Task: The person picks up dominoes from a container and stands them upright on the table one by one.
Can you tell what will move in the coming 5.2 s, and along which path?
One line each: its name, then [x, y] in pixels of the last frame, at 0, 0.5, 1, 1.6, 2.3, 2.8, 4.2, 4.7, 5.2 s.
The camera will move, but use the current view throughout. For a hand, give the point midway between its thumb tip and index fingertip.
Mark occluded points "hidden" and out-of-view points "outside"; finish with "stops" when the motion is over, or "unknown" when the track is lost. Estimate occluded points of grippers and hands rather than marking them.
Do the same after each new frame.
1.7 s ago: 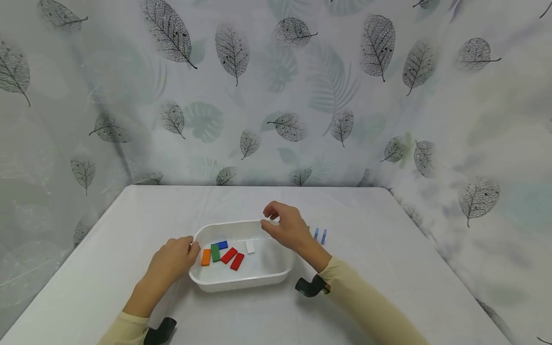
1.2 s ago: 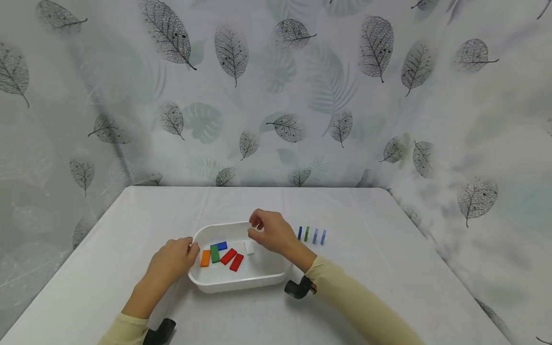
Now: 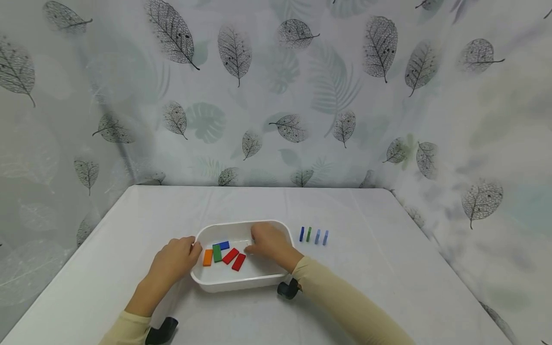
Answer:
white domino: [250, 244] [250, 243] [250, 235] [259, 227] [278, 222] [289, 223] [299, 240] stops
right hand: [252, 247] [252, 250] [252, 240] [262, 232] [281, 226] [291, 225] [301, 243] stops

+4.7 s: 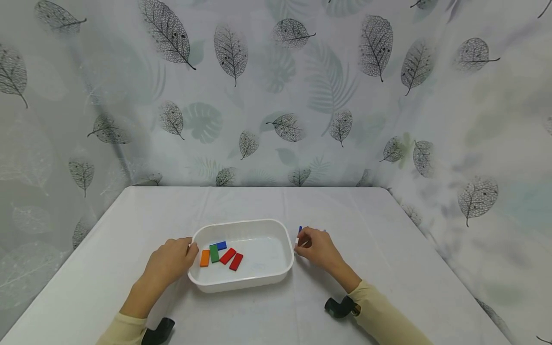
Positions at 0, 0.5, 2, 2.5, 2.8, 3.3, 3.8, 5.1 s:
red domino: [236, 262] [236, 262] [236, 262] [236, 262] [236, 262] [236, 262] [238, 259] [242, 246]
right hand: [299, 245] [300, 246] [251, 250] [237, 259] [235, 263] [235, 267] [238, 265] [241, 251]

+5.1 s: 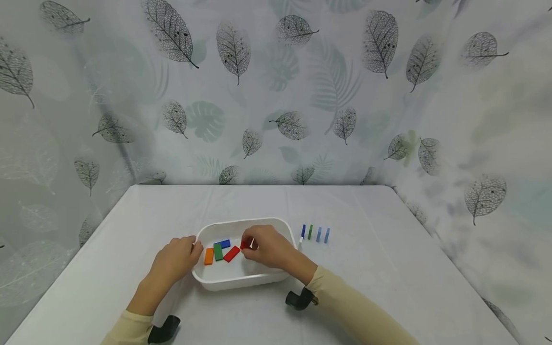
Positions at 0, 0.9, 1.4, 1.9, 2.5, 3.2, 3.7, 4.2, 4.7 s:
red domino: [245, 244] [273, 226] [291, 225] [303, 231] [309, 238] [309, 245] stops
right hand: [245, 250] [274, 230] [291, 230] [303, 232] [309, 238] [310, 245] [311, 241] [303, 232] [281, 229]

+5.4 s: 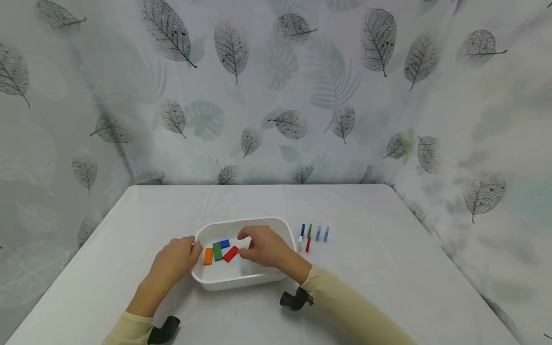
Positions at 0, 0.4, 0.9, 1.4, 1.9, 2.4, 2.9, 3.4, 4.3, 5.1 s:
red domino: [230, 254] [230, 254] [232, 255] [233, 258] [232, 251] [238, 239] [258, 229] [284, 224] [312, 229] [318, 239]
right hand: [240, 247] [232, 253] [232, 260] [236, 263] [233, 257] [239, 244] [259, 232] [285, 228] [312, 231] [318, 242]

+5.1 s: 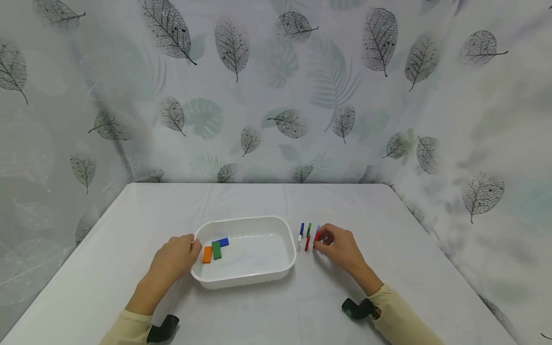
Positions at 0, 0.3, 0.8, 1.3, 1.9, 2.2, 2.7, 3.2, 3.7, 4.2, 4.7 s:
green domino: [216, 250] [216, 250] [216, 250] [216, 250] [216, 250] [216, 250] [216, 250] [215, 251] [214, 250] [217, 252] [231, 244]
right hand: [318, 241] [318, 244] [316, 240] [307, 233] [250, 232] [232, 236] [217, 238] [215, 247] [217, 255] [222, 257] [229, 248]

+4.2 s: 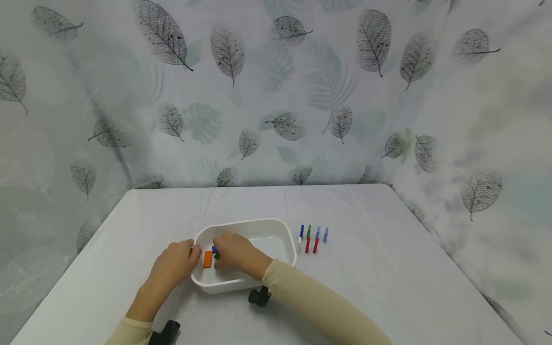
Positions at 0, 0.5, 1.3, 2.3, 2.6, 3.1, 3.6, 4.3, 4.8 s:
green domino: [216, 256] [229, 248] [245, 236] [295, 227] [305, 228] [320, 234] [322, 243] [323, 248] [322, 248]
right hand: [222, 260] [228, 252] [245, 239] [297, 229] [307, 230] [322, 235] [325, 242] [326, 247] [323, 236]

